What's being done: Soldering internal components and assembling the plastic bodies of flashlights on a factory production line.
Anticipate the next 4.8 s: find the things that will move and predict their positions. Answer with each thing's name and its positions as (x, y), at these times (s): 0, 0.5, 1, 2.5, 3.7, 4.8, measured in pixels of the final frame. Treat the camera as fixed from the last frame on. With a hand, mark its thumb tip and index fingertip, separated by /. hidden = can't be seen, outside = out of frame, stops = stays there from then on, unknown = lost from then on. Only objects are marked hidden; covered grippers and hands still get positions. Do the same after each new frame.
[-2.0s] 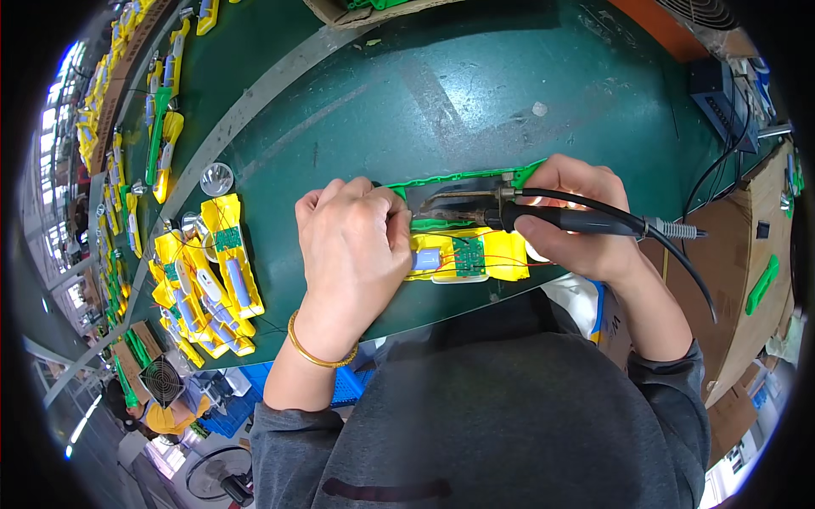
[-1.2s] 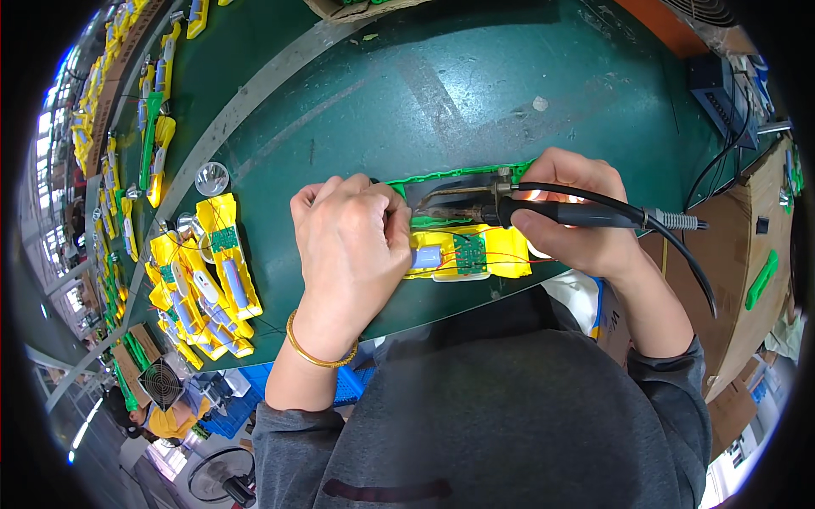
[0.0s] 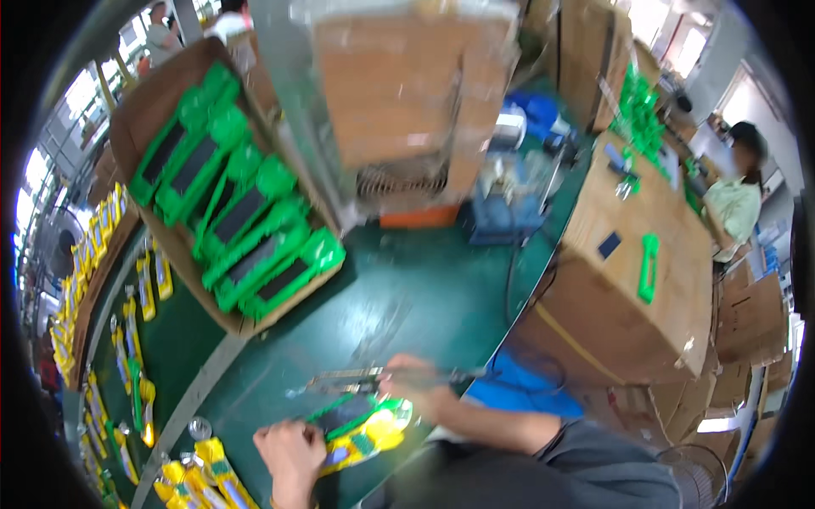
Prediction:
soldering iron with solder feed tube: (395, 379) (377, 387) (403, 359) (406, 367) (423, 372) (409, 376)
left hand: (313, 433)/(310, 438) (307, 443)/(308, 445) (307, 441)/(309, 447) (354, 424)/(352, 421) stops
right hand: (379, 386)/(380, 381) (367, 386)/(366, 388) (417, 351)/(409, 351) (422, 358)/(411, 357) (430, 372)/(431, 359) (416, 385)/(415, 370)

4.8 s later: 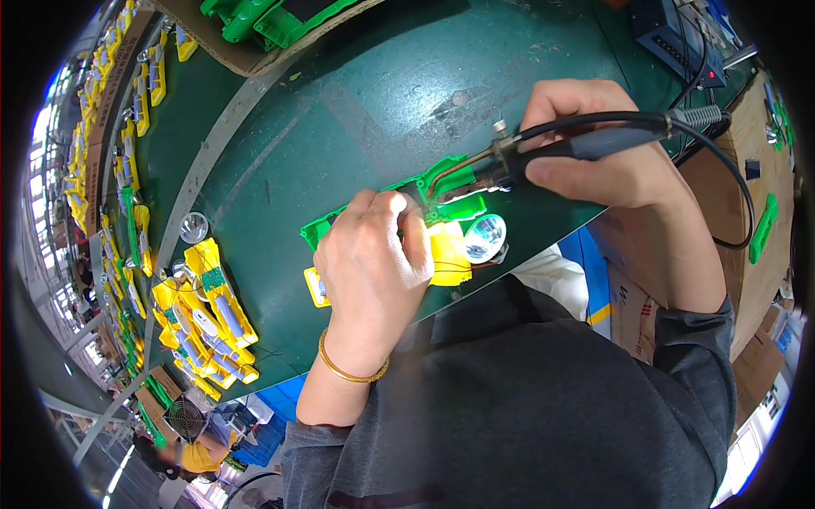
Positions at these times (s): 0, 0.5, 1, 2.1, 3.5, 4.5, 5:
soldering iron with solder feed tube: (528, 158) (589, 128) (551, 157) (482, 180) (600, 159) (560, 176) (569, 171)
left hand: (404, 213)/(403, 218) (407, 215)/(404, 219) (410, 221)/(406, 225) (404, 232)/(400, 226) (407, 229)/(406, 229) (405, 235)/(404, 235) (391, 231)/(384, 222)
right hand: (538, 177)/(542, 151) (611, 120)/(600, 117) (583, 160)/(558, 152) (517, 177)/(495, 171) (629, 154)/(609, 143) (590, 178)/(565, 166) unknown

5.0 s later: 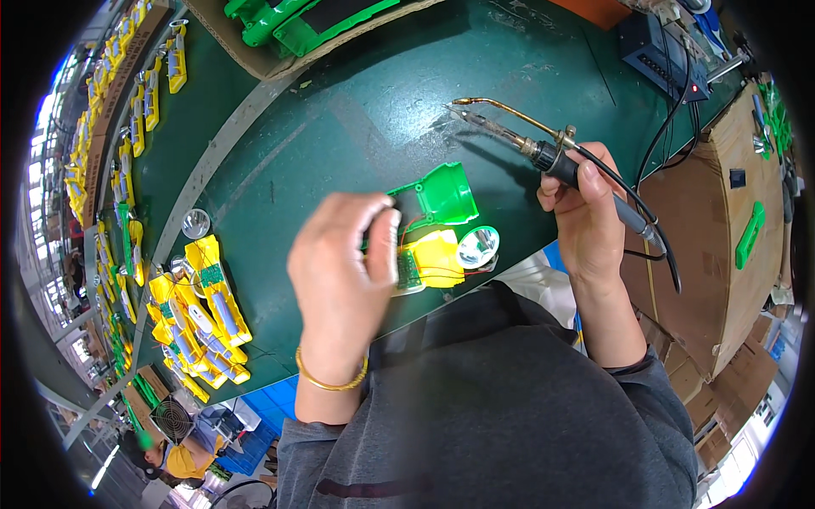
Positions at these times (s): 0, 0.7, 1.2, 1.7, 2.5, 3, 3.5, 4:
soldering iron with solder feed tube: (548, 155) (558, 151) (567, 141) (587, 156) (585, 142) (581, 141) (457, 208) (437, 186)
green flashlight shell with solar panel: (405, 206) (412, 238) (181, 119) (181, 128) stops
yellow flashlight body with battery and circuit board: (407, 267) (420, 272) (189, 133) (189, 145) stops
yellow flashlight body with battery and circuit board: hidden (153, 75) (153, 75) (177, 60) (117, 98) (243, 285) (384, 241) (391, 234)
yellow flashlight body with battery and circuit board: hidden (136, 110) (136, 110) (136, 110) (160, 70) (249, 237) (258, 245) (258, 245)
left hand: (389, 215)/(382, 208) (399, 288)/(393, 249) (195, 152)/(171, 131) (201, 70)/(176, 79) (159, 103)/(140, 104) (285, 290)/(248, 281) (342, 262)/(317, 217) (437, 270)/(437, 251)

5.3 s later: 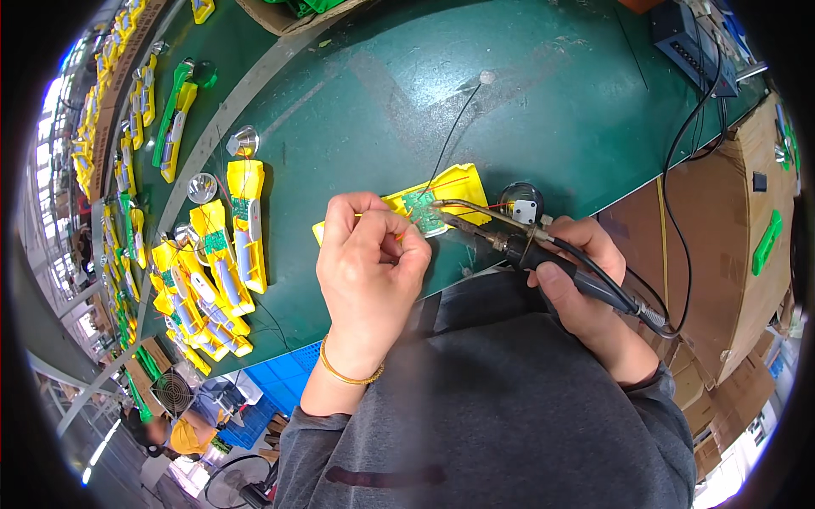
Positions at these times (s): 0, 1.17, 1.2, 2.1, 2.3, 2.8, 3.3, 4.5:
soldering iron with solder feed tube: (528, 252) (504, 195) (483, 185) (445, 180) (444, 178) (565, 189) (564, 231) (641, 199)
yellow flashlight body with battery and circuit board: (407, 210) (416, 213) (414, 216) (400, 221) (391, 228) (416, 212) (428, 214) (420, 214)
left hand: (403, 230)/(400, 227) (406, 230)/(401, 230) (406, 231)/(401, 231) (363, 325)/(346, 292) (411, 309)/(397, 266) (408, 242)/(409, 235) (414, 230)/(413, 229) (420, 242)/(418, 233)
right hand: (537, 269)/(547, 246) (530, 209)/(521, 188) (519, 194)/(502, 174) (465, 185)/(456, 168) (466, 184)/(455, 164) (599, 198)/(580, 170) (576, 246)/(586, 224) (669, 209)/(644, 189)

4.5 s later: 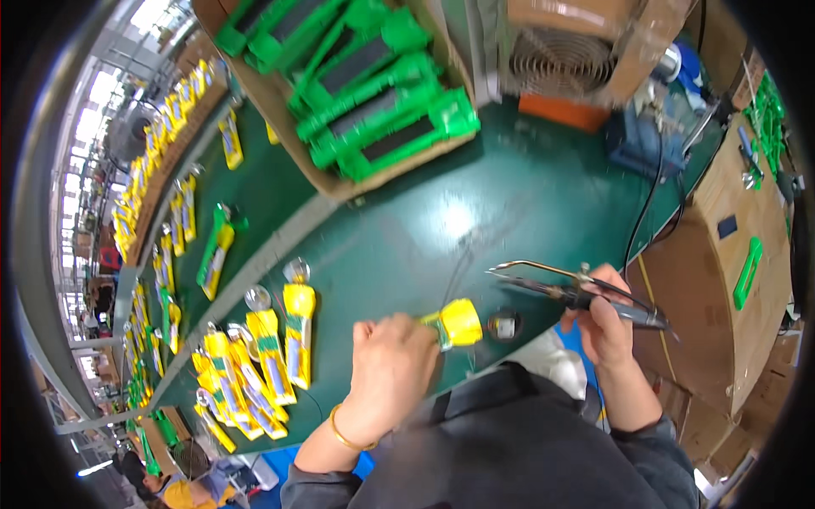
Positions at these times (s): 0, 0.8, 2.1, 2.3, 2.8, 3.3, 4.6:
soldering iron with solder feed tube: (579, 298) (606, 271) (580, 267) (522, 255) (506, 299) (494, 308) (534, 285)
green flashlight shell with solar panel: (405, 136) (409, 97) (436, 287) (436, 287) (436, 287) (435, 310) (464, 302)
green flashlight shell with solar panel: hidden (375, 79) (466, 190) stops
left hand: (428, 348)/(427, 342) (383, 147)/(390, 125) (470, 283)/(468, 274) (400, 306)/(398, 297) (400, 336)/(403, 333) (404, 331)/(405, 333) (412, 324)/(411, 320)
right hand: (597, 300)/(585, 288) (625, 268)/(615, 266) (601, 266)/(586, 257) (539, 251)/(531, 248) (511, 300)/(514, 290) (491, 313)/(498, 300) (545, 285)/(547, 272)

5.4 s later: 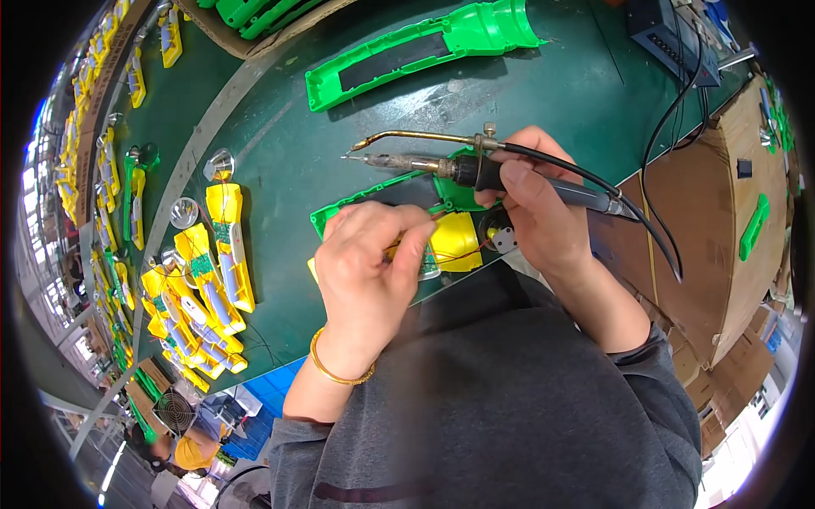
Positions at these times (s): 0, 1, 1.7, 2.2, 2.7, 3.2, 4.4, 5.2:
soldering iron with solder feed tube: (481, 173) (525, 164) (555, 163) (571, 129) (615, 166) (582, 142) (598, 127) (407, 198)
yellow flashlight body with battery and circuit board: (423, 252) (423, 252) (423, 252) (423, 252) (423, 252) (429, 249) (141, 168) (141, 168)
yellow flashlight body with battery and circuit board: (229, 246) (229, 246) (229, 246) (229, 246) (229, 246) (229, 246) (281, 247) (380, 250)
green flashlight shell with solar panel: (405, 197) (405, 197) (405, 197) (405, 197) (415, 197) (404, 230) (128, 148) (128, 148)
left hand: (425, 230)/(423, 227) (417, 205)/(408, 215) (419, 205)/(411, 214) (426, 201)/(418, 210) (371, 206)/(364, 182) (395, 299)/(381, 246) (298, 250)/(278, 209) (394, 268)/(400, 258)
right hand: (510, 165)/(496, 159) (536, 174)/(543, 157) (543, 195)/(559, 167) (598, 116)/(583, 122) (647, 161)/(621, 155) (608, 140)/(590, 136) (627, 133)/(608, 116) (434, 185)/(424, 188)

